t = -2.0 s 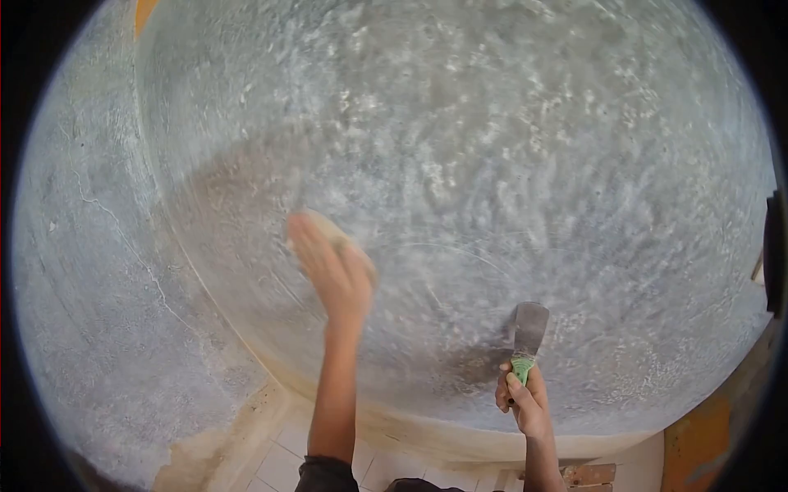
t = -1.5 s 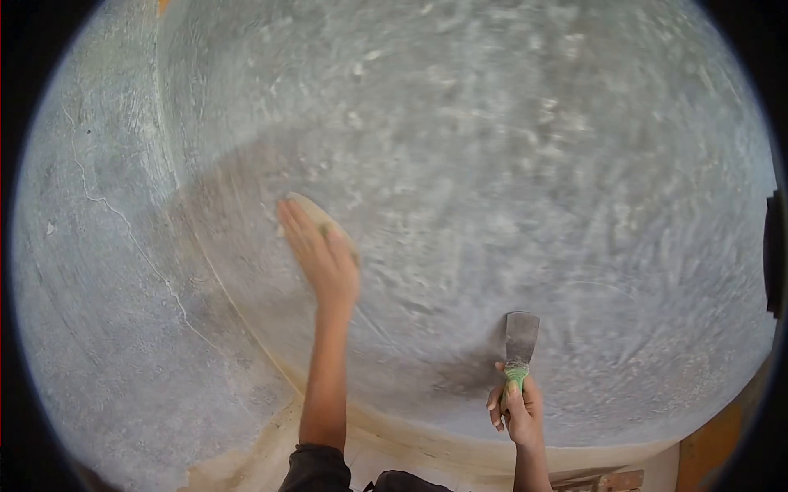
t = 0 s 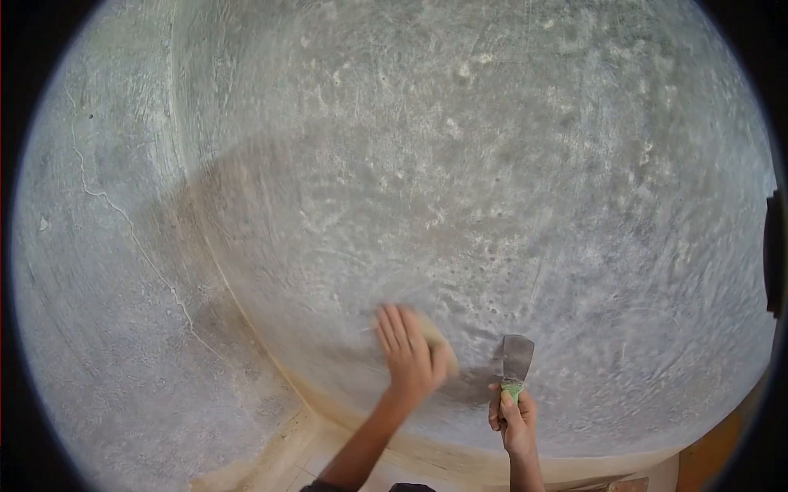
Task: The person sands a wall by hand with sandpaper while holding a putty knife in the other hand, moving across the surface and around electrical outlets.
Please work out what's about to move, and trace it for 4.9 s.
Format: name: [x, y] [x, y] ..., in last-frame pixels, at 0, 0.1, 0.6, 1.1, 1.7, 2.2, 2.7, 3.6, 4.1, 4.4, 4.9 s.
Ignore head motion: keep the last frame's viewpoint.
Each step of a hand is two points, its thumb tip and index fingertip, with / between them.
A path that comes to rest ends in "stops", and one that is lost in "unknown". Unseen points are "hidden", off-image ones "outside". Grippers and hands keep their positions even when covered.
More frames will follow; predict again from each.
folded beige sandpaper: [428, 339] [429, 347] [369, 343] [299, 300] [271, 279] [233, 254] [238, 264] [252, 261] [230, 246] [237, 252] [289, 283]
green-handled putty knife: [513, 381] [512, 380] [439, 358] [363, 345] [354, 337] [329, 330] [262, 310] [228, 290] [221, 250] [210, 248] [226, 263]
left hand: [434, 339]/[400, 308] [436, 352]/[408, 319] [376, 342]/[349, 311] [308, 303]/[287, 270] [277, 278]/[253, 255] [239, 255]/[221, 238] [246, 269]/[231, 248] [264, 271]/[245, 246] [215, 259]/[226, 236] [208, 244]/[217, 236] [223, 257]/[229, 262]
right hand: [508, 394]/[494, 387] [507, 392]/[492, 386] [429, 370]/[420, 360] [352, 354]/[350, 346] [344, 345]/[343, 340] [318, 335]/[323, 331] [253, 313]/[261, 311] [219, 293]/[224, 292] [217, 255]/[221, 257] [219, 262]/[229, 249] [269, 289]/[276, 274]

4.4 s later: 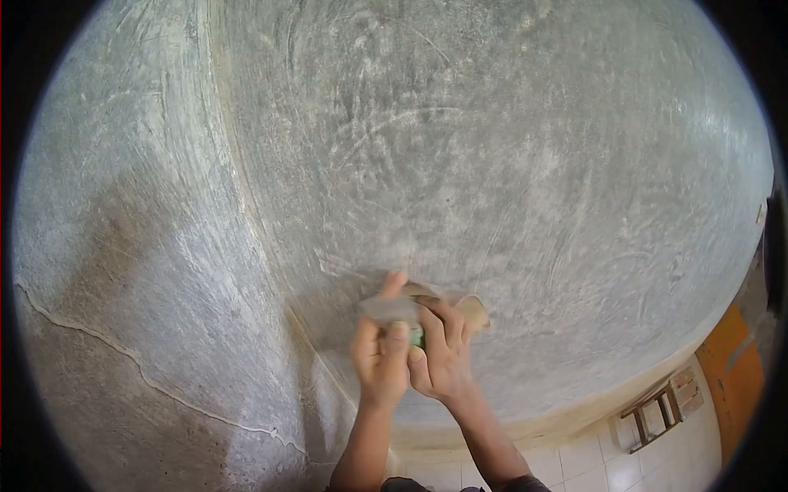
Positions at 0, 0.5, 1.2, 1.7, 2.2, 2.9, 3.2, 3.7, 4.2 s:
folded beige sandpaper: [456, 307] [516, 317] [589, 265] [605, 279] [654, 275] [683, 266] [637, 320] [662, 288] [721, 254]
green-handled putty knife: [401, 325] [420, 336] [466, 341] [509, 340] [577, 332] [603, 330] [602, 331] [614, 328] [652, 317]
left hand: [396, 318]/[401, 296] [415, 328]/[418, 332] [473, 349]/[477, 334] [514, 347]/[516, 343] [583, 339]/[581, 334] [610, 335]/[606, 332] [608, 338]/[606, 334] [621, 332]/[615, 331] [659, 322]/[653, 326]
right hand: [409, 342]/[416, 310] [469, 340]/[488, 313] [547, 277]/[589, 247] [573, 289]/[599, 260] [624, 288]/[663, 263] [662, 274]/[674, 252] [621, 319]/[633, 299] [649, 297]/[657, 276] [711, 260]/[720, 245]

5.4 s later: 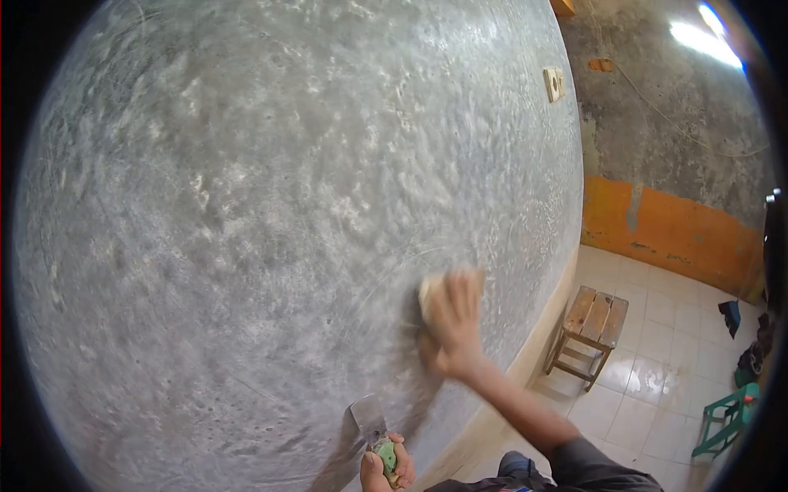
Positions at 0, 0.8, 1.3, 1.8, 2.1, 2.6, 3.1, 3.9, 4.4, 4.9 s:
folded beige sandpaper: [448, 298] [499, 268] [513, 217] [540, 164] [524, 232] [564, 136] [557, 166] [570, 179] [575, 155] [574, 133]
green-handled putty knife: [378, 438] [478, 354] [500, 326] [505, 313] [512, 301] [549, 250] [558, 221] [561, 202] [578, 193] [586, 178]
left hand: [367, 452]/[403, 438] [471, 361]/[497, 368] [496, 330]/[516, 334] [504, 318]/[521, 323] [515, 307]/[529, 309] [553, 258]/[564, 259] [558, 224]/[569, 229] [562, 203]/[573, 211] [580, 195]/[588, 199] [589, 181]/[595, 183]
right hand: [422, 329]/[430, 288] [496, 286]/[486, 267] [508, 232]/[502, 205] [530, 183]/[527, 157] [524, 245]/[513, 230] [549, 162]/[545, 142] [560, 179]/[556, 161] [565, 192]/[562, 175] [573, 166]/[570, 151] [577, 146]/[570, 131]

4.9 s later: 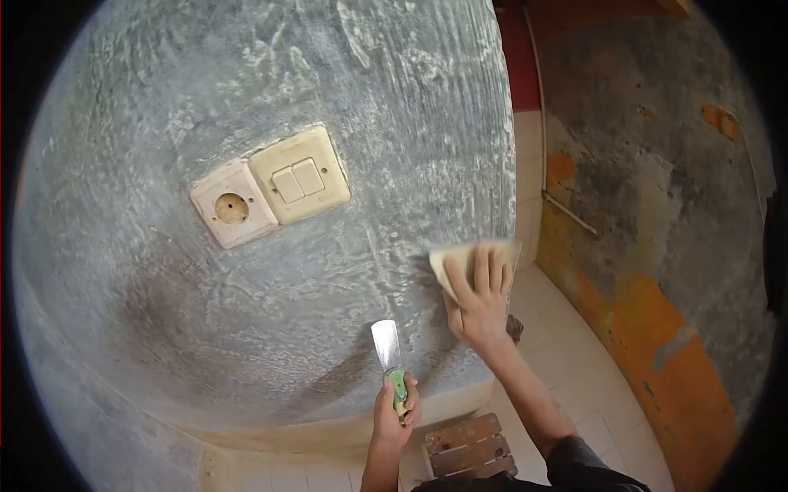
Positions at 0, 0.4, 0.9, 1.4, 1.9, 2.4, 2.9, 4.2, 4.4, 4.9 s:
folded beige sandpaper: [470, 266] [452, 350] [429, 376] [392, 376] [387, 390] [386, 399] [401, 397] [351, 368] [327, 341] [278, 333]
green-handled putty knife: [393, 368] [386, 378] [359, 389] [303, 392] [293, 394] [304, 405] [319, 405] [274, 399] [273, 402] [243, 406]
left hand: [382, 379]/[412, 383] [384, 387]/[406, 386] [354, 398]/[378, 400] [295, 401]/[317, 408] [286, 400]/[305, 409] [295, 410]/[313, 420] [310, 410]/[327, 419] [268, 405]/[291, 407] [267, 411]/[288, 412] [235, 414]/[252, 417]
right hand: [454, 295]/[448, 262] [441, 369]/[433, 347] [415, 390]/[416, 368] [379, 379]/[388, 361] [372, 389]/[391, 379] [381, 396]/[403, 389] [389, 396]/[410, 388] [334, 382]/[332, 362] [310, 361]/[307, 335] [269, 350]/[262, 326]

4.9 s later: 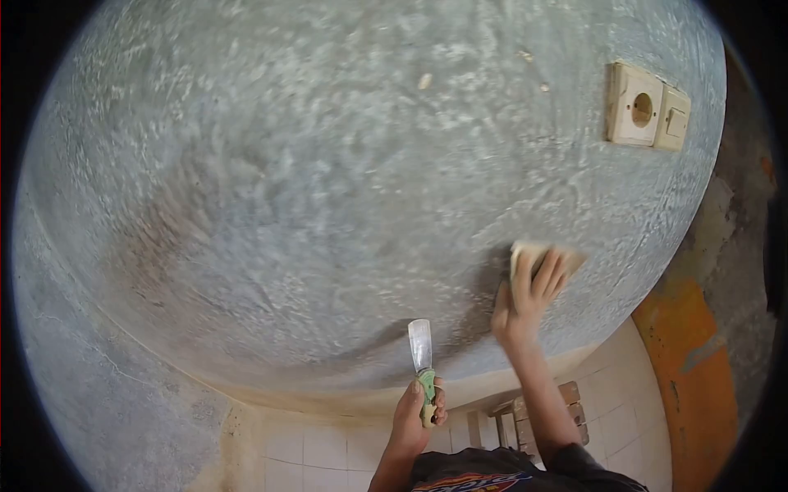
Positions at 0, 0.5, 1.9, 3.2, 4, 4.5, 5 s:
folded beige sandpaper: [542, 263] [445, 290] [375, 265] [251, 326] [224, 310] [197, 275] [154, 296]
green-handled putty knife: [425, 370] [325, 378] [296, 377] [200, 365] [196, 365] [198, 365] [165, 350]
left hand: [413, 384]/[438, 384] [314, 384]/[333, 395] [285, 383]/[305, 396] [194, 369]/[206, 381] [190, 371]/[205, 380] [190, 371]/[209, 376] [160, 355]/[173, 360]
right hand: [507, 287]/[520, 253] [410, 306]/[424, 276] [358, 305]/[340, 262] [246, 336]/[241, 313] [224, 328]/[212, 302] [203, 297]/[182, 270] [164, 305]/[143, 289]

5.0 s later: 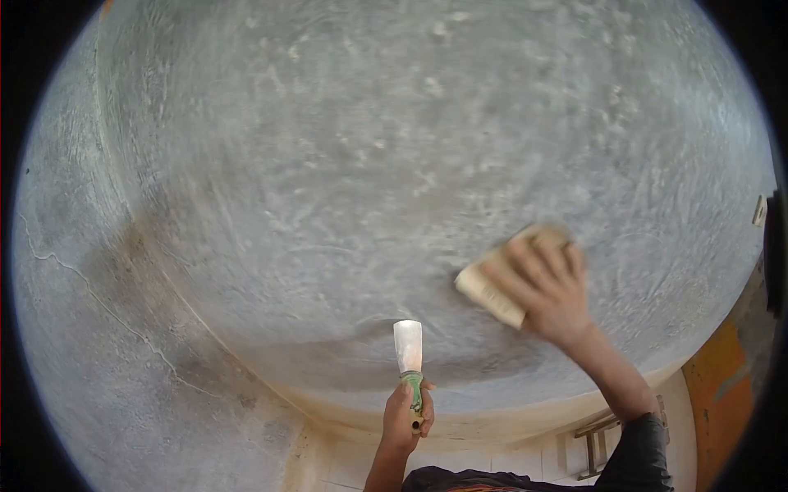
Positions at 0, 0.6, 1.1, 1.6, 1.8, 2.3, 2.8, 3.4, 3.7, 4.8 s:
folded beige sandpaper: [512, 276] [426, 278] [371, 321] [381, 231] [325, 290] [197, 210] [203, 307] [273, 356] [298, 367] [337, 406]
green-handled putty knife: [411, 371] [322, 360] [328, 371] [289, 353] [268, 346] [199, 324] [191, 327] [209, 344] [218, 345] [227, 365]
left hand: [401, 382]/[429, 387] [312, 371]/[338, 380] [318, 381]/[342, 390] [283, 364]/[305, 368] [261, 356]/[283, 358] [194, 332]/[209, 335] [186, 333]/[198, 338] [200, 347]/[216, 358] [210, 348]/[225, 359] [219, 366]/[230, 376]
right hand: [512, 293]/[499, 260] [404, 298]/[399, 261] [371, 334]/[361, 298] [367, 277]/[334, 236] [335, 310]/[300, 285] [206, 232]/[184, 202] [210, 318]/[193, 293] [264, 360]/[268, 343] [286, 361]/[301, 359] [324, 395]/[339, 394]

